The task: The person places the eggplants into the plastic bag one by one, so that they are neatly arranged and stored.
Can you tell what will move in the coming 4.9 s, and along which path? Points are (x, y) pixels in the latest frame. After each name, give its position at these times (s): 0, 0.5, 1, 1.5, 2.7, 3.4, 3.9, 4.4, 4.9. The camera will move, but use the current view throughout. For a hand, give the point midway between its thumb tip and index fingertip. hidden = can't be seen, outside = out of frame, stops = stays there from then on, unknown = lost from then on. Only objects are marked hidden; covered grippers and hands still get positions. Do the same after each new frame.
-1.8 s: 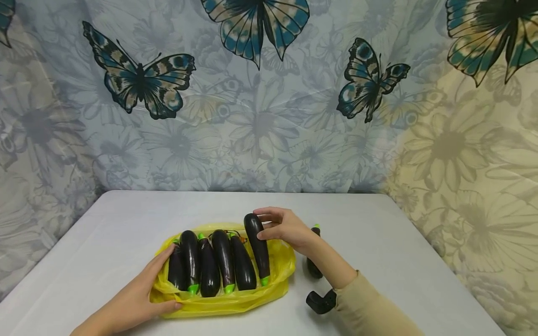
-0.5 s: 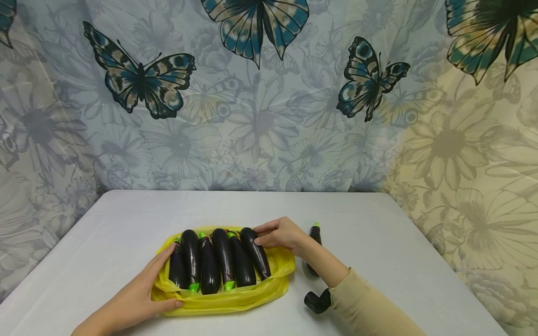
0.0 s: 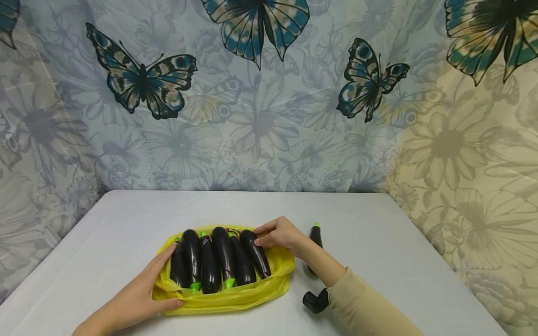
right hand: (261, 239) (262, 239) (263, 239) (263, 239) (308, 219) (326, 225) (328, 228) (323, 229) (320, 234)

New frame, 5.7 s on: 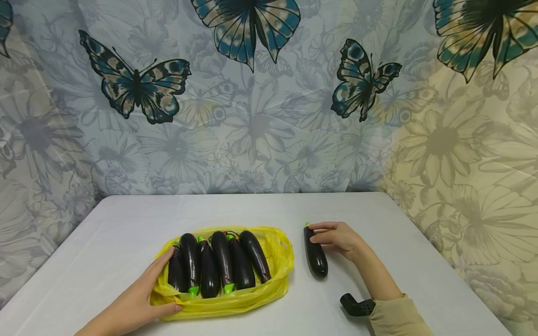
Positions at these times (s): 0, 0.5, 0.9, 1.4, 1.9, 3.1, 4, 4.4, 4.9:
dark purple eggplant: (315, 252) (314, 251) (315, 251) (317, 246) (310, 240) (281, 263) (280, 262) (277, 260) (274, 256)
right hand: (317, 235) (317, 234) (316, 233) (318, 230) (312, 222) (280, 244) (281, 252) (281, 252) (278, 248)

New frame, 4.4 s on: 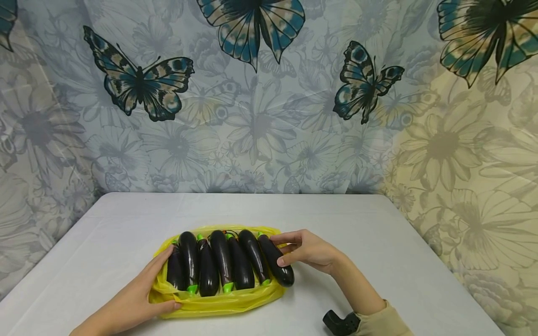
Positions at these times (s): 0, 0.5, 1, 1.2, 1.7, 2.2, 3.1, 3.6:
dark purple eggplant: (277, 260) (274, 256) (274, 256) (272, 255) (271, 253) (268, 252) (270, 254) (270, 257)

